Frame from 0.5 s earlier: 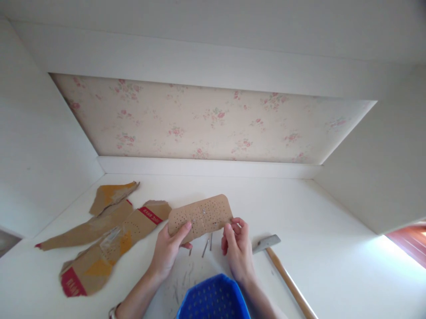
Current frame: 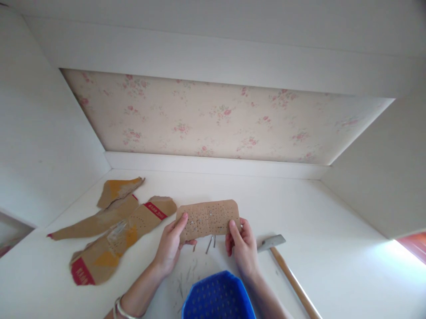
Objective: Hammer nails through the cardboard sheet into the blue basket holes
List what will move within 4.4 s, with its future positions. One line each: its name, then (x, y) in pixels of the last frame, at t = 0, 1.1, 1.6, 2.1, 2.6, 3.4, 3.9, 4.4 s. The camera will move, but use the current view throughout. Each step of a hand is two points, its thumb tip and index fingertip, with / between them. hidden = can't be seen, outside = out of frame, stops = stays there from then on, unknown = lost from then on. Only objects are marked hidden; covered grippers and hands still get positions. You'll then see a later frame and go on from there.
perforated cardboard sheet: (208, 219) (207, 219) (208, 218) (206, 218) (203, 211) (207, 216) (209, 220) (214, 216)
wooden-handled hammer: (290, 275) (290, 275) (290, 275) (290, 275) (290, 278) (309, 277) (304, 266) (304, 266)
left hand: (189, 215)/(195, 214) (190, 215)/(196, 213) (190, 213)/(197, 210) (190, 217)/(195, 213) (185, 214)/(189, 208) (188, 216)/(195, 211) (192, 220)/(199, 217) (188, 216)/(182, 218)
right hand: (233, 221)/(231, 225) (232, 223)/(230, 226) (231, 223)/(230, 225) (230, 222)/(229, 221) (275, 263)/(278, 251) (270, 244)/(272, 240) (233, 225)/(226, 229) (234, 229)/(225, 229)

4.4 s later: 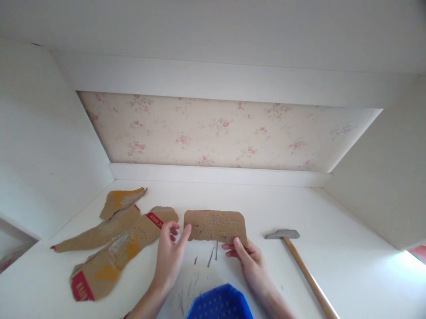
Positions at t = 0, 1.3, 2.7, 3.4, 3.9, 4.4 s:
perforated cardboard sheet: (215, 226) (230, 215) (213, 227) (230, 214) (229, 214) (221, 219)
steel nail: hidden (208, 230) (203, 240) stops
steel nail: hidden hidden (216, 241) (208, 236) (210, 245) (210, 245)
left hand: (190, 226)/(184, 228) (201, 238)/(204, 242) (214, 249)/(219, 253) (207, 244)/(205, 255) (208, 250)/(205, 259) (197, 229)/(189, 233)
right hand: (236, 239)/(226, 240) (243, 235)/(236, 229) (230, 246)/(225, 234) (245, 232)/(239, 228) (245, 232)/(240, 229) (241, 235)/(236, 234)

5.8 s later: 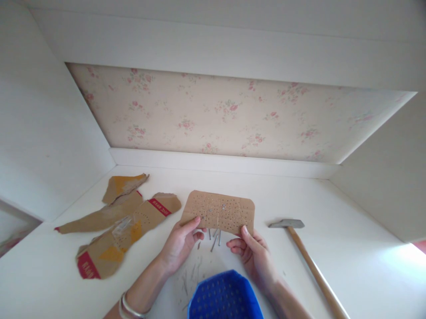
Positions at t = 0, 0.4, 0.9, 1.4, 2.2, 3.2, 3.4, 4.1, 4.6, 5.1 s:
perforated cardboard sheet: (218, 213) (218, 213) (217, 213) (214, 215) (215, 216) (220, 218) (217, 221) (215, 222) (215, 220) (216, 218)
left hand: (201, 218)/(203, 216) (200, 217)/(200, 216) (198, 217)/(202, 215) (198, 217)/(205, 209) (199, 218)/(201, 207) (207, 219)/(205, 235) (203, 216)/(203, 229) (199, 221)/(203, 232) (200, 221)/(204, 234) (202, 223)/(205, 236)
right hand: (241, 227)/(234, 228) (239, 229)/(230, 228) (238, 230)/(230, 231) (237, 232)/(228, 234) (238, 232)/(228, 234) (238, 236)/(229, 237) (234, 240)/(226, 243) (234, 240)/(225, 241) (235, 237)/(226, 236) (236, 234)/(228, 231)

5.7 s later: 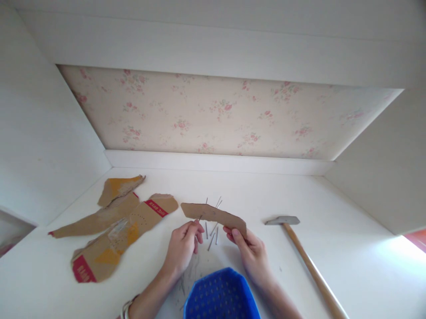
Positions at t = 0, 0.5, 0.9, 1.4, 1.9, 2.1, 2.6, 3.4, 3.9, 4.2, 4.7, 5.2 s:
perforated cardboard sheet: (214, 214) (216, 211) (214, 214) (214, 215) (216, 213) (215, 213) (217, 213) (218, 212) (220, 210) (225, 205) (222, 207) (215, 215)
left hand: (199, 221)/(204, 233) (200, 219)/(202, 232) (200, 221)/(201, 226) (198, 219)/(200, 233) (201, 219)/(197, 224) (198, 218)/(200, 230) (203, 222)/(203, 233) (200, 219)/(201, 227) (203, 222)/(205, 227) (203, 222)/(202, 242) (213, 237)/(207, 253) (207, 225)/(207, 232)
right hand: (233, 231)/(225, 228) (234, 230)/(226, 227) (232, 232)/(224, 228) (233, 232)/(224, 228) (233, 231)/(225, 228) (234, 231)/(226, 228) (236, 230)/(230, 220) (235, 230)/(228, 225) (235, 229)/(229, 224) (243, 223)/(237, 219) (244, 221)/(241, 222) (232, 236)/(225, 230)

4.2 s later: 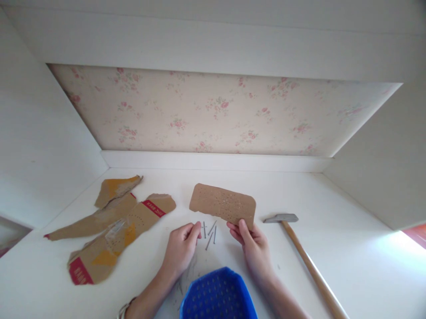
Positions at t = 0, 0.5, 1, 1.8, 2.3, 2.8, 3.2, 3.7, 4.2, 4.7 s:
perforated cardboard sheet: (223, 204) (219, 206) (212, 215) (218, 227) (223, 231) (233, 232) (228, 229) (230, 233) (231, 236) (227, 230)
left hand: (200, 222)/(200, 242) (210, 237)/(205, 252) (204, 225)/(204, 231) (210, 233)/(214, 250) (213, 234)/(216, 251) (214, 238)/(214, 228) (214, 237)/(215, 225) (217, 241)/(220, 229) (218, 245)/(223, 234) (216, 238)/(219, 224)
right hand: (241, 222)/(235, 218) (241, 220)/(238, 221) (229, 235)/(223, 230) (247, 219)/(225, 220) (242, 224)/(231, 219) (243, 225)/(238, 216) (247, 236)/(238, 216) (232, 249)/(227, 220) (233, 253)/(227, 223) (232, 238)/(230, 215)

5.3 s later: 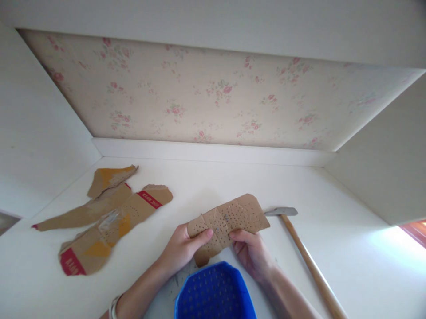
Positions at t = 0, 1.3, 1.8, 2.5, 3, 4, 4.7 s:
perforated cardboard sheet: (226, 226) (227, 227) (226, 226) (220, 216) (224, 226) (228, 227) (228, 228)
steel nail: hidden hidden hidden (223, 211) (229, 220) (228, 229) (232, 230)
left hand: (214, 231)/(218, 218) (214, 234)/(218, 218) (214, 231)/(217, 218) (210, 226)/(212, 218) (218, 238)/(220, 235) (217, 236)/(218, 239) (217, 235)/(215, 243)
right hand: (231, 233)/(231, 208) (231, 237)/(227, 209) (230, 234)/(227, 210) (244, 222)/(250, 230) (229, 225)/(230, 222) (230, 237)/(231, 241) (233, 233)/(238, 239)

